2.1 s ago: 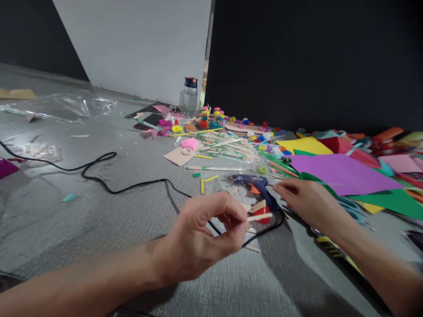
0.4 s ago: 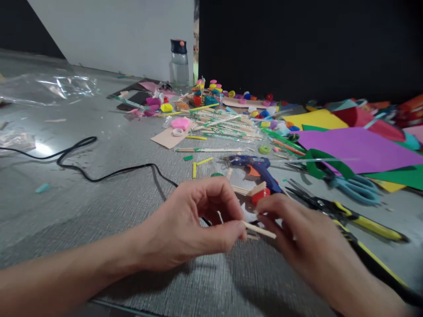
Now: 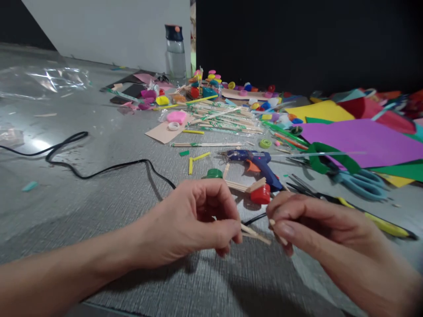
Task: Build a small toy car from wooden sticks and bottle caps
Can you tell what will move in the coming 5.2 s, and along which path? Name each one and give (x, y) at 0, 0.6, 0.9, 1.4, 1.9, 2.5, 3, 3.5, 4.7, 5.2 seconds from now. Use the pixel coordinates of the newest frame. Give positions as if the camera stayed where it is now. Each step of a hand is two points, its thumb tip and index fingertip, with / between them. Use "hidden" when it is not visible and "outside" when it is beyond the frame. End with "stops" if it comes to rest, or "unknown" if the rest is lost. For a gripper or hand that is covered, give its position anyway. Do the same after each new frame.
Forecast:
short wooden stick: (254, 233) (256, 245) (256, 244) (253, 239) (251, 241) (251, 241) (251, 241) (218, 210) (246, 219) (262, 215)
short wooden stick: (278, 232) (262, 240) (260, 239) (256, 235) (254, 237) (255, 238) (255, 238) hidden (250, 219) (263, 220)
left hand: (240, 238)/(234, 226) (247, 240)/(237, 232) (246, 238)/(236, 231) (243, 236)/(234, 227) (242, 235)/(233, 226) (244, 233)/(233, 225) (246, 232)/(231, 223) (213, 213)/(206, 222) (237, 212)/(231, 214) (251, 208)/(240, 210)
right hand: (267, 223)/(274, 242) (251, 232)/(266, 252) (249, 224)/(264, 251) (256, 234)/(261, 241) (253, 236)/(264, 253) (251, 236)/(264, 256) (250, 236)/(264, 257) (261, 218)/(262, 228) (261, 223)/(254, 218) (274, 229)/(263, 214)

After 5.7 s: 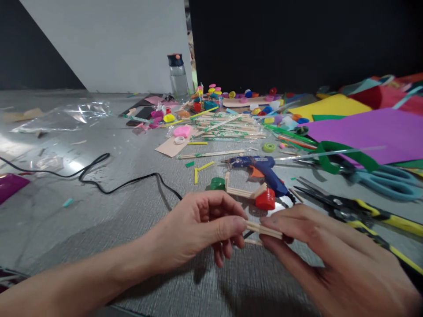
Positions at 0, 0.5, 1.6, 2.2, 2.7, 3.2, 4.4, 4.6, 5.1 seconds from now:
short wooden stick: (261, 226) (257, 231) (253, 220) (245, 201) (251, 217) (250, 204) (251, 205) (250, 200) (240, 193)
short wooden stick: (262, 231) (259, 234) (254, 223) (246, 205) (252, 221) (251, 208) (253, 209) (251, 204) (243, 198)
short wooden stick: (253, 242) (253, 242) (253, 242) (253, 242) (264, 228) (249, 248) (243, 259) stops
left hand: (252, 223)/(246, 224) (255, 227)/(238, 236) (253, 222)/(235, 234) (237, 206)/(228, 220) (240, 222)/(230, 234) (238, 206)/(230, 222) (239, 207)/(234, 225) (237, 207)/(232, 223) (232, 198)/(228, 217)
right hand: (271, 231)/(261, 230) (270, 236)/(257, 231) (274, 230)/(264, 211) (274, 241)/(271, 258) (285, 230)/(281, 240) (268, 245)/(259, 260) (261, 243)/(263, 255) (283, 200)/(278, 202) (260, 173)/(278, 182)

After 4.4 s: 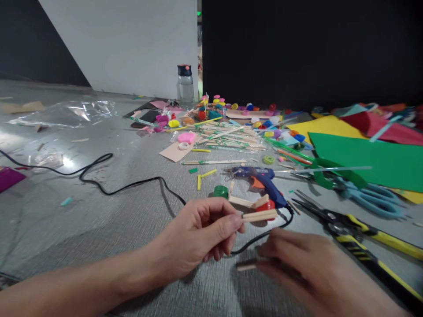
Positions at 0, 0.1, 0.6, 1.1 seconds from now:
short wooden stick: (258, 214) (256, 209) (249, 202) (240, 188)
short wooden stick: (259, 218) (258, 214) (251, 207) (243, 191)
blue hot glue gun: (262, 176) (262, 176) (260, 176) (314, 154)
left hand: (246, 215)/(241, 233) (244, 215)/(238, 231) (242, 207)/(236, 225) (231, 198)/(224, 216)
right hand: (263, 252)/(265, 265) (285, 211)/(280, 213) (261, 184)/(278, 193) (300, 166)/(310, 173)

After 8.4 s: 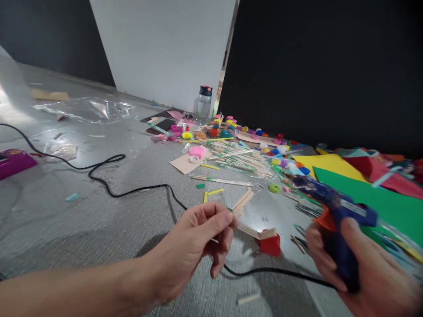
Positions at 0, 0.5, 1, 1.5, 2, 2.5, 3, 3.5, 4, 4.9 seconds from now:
short wooden stick: (241, 201) (240, 196) (260, 226) (251, 213) (259, 226) (265, 237) (272, 251) (274, 255) (274, 258) (272, 268)
short wooden stick: (244, 203) (243, 199) (262, 231) (253, 218) (261, 231) (267, 242) (275, 258) (276, 260) (276, 264) (273, 273)
short wooden stick: (249, 299) (249, 299) (249, 299) (249, 299) (249, 298) (298, 279) (282, 269) (283, 266) (282, 268) (276, 278)
blue hot glue gun: (337, 209) (285, 191) (254, 180) (242, 179) stops
left hand: (238, 213)/(235, 229) (238, 210)/(231, 230) (247, 237)/(239, 258) (238, 226)/(238, 249) (249, 238)/(240, 257) (258, 247)/(249, 265) (264, 262)/(255, 281) (264, 267)/(253, 284) (266, 271)/(253, 286) (265, 280)/(252, 293)

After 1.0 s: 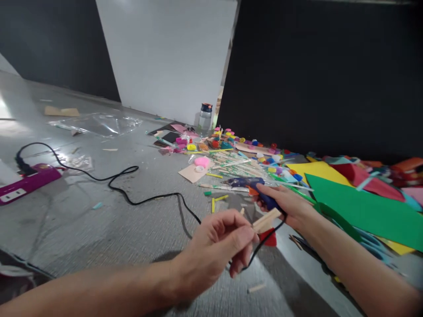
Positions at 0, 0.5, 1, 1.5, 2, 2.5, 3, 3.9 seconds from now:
short wooden stick: (265, 218) (258, 209) (264, 220) (269, 230) (275, 241) (277, 244) (277, 247) (276, 256)
short wooden stick: (267, 222) (260, 213) (266, 223) (271, 234) (278, 246) (279, 248) (279, 251) (277, 260)
short wooden stick: (256, 288) (256, 288) (259, 285) (296, 260) (284, 251) (284, 250) (284, 252) (280, 262)
blue hot glue gun: (255, 186) (244, 185) stops
left hand: (257, 225)/(251, 243) (249, 219)/(250, 237) (258, 228)/(252, 244) (264, 237)/(259, 252) (269, 249)/(264, 264) (270, 253)/(262, 267) (272, 256)/(263, 269) (271, 264)/(262, 275)
right hand: (254, 184)/(253, 189) (258, 188)/(259, 190) (260, 279)/(264, 296) (287, 253)/(291, 265) (283, 247)/(288, 259) (283, 246)/(289, 261) (280, 246)/(289, 260) (303, 247)/(299, 248)

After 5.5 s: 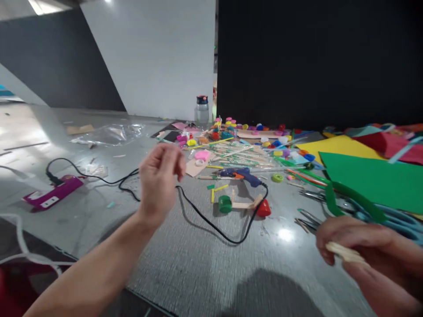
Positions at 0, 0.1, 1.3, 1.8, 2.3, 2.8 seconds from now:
short wooden stick: (345, 250) (352, 233) (301, 244) (270, 246) stops
short wooden stick: (344, 254) (339, 253) (301, 248) (270, 249) stops
short wooden stick: (345, 258) (340, 257) (301, 252) (271, 252) stops
left hand: (176, 146)/(180, 159) (146, 120)/(146, 126) (281, 233)/(273, 251) (235, 206)/(232, 190) (239, 191)/(231, 197) (240, 230)/(237, 235)
right hand: (337, 259)/(334, 254) (344, 234)/(341, 235) (297, 244)/(296, 243) (272, 245)/(270, 250) (282, 220)/(280, 223) (271, 199)/(271, 200)

